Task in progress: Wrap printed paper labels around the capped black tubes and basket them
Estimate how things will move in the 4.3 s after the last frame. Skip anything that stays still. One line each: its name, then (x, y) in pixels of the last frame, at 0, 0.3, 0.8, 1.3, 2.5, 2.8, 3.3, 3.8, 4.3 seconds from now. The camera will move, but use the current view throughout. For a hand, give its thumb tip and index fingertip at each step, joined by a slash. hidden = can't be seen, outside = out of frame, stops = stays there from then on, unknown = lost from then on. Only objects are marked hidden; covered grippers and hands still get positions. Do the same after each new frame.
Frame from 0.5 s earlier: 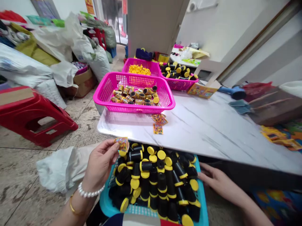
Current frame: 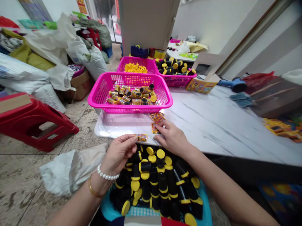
orange printed label sleeve: (142, 137) (139, 137) (138, 138) (135, 140) (150, 154) (154, 173) (156, 160) (153, 157) (154, 151)
left hand: (139, 137)/(138, 138) (138, 137)/(137, 139) (137, 136)/(136, 135) (134, 140)/(132, 141) (149, 152)/(150, 151) (157, 172)/(158, 159) (143, 160)/(140, 162) (146, 161)/(145, 161) (146, 159)/(143, 157)
right hand: (157, 135)/(155, 128) (160, 138)/(157, 128) (165, 138)/(160, 133) (161, 157)/(157, 151) (172, 149)/(169, 143) (161, 168)/(155, 167) (161, 157)/(162, 160) (159, 156)/(159, 160) (161, 153)/(161, 157)

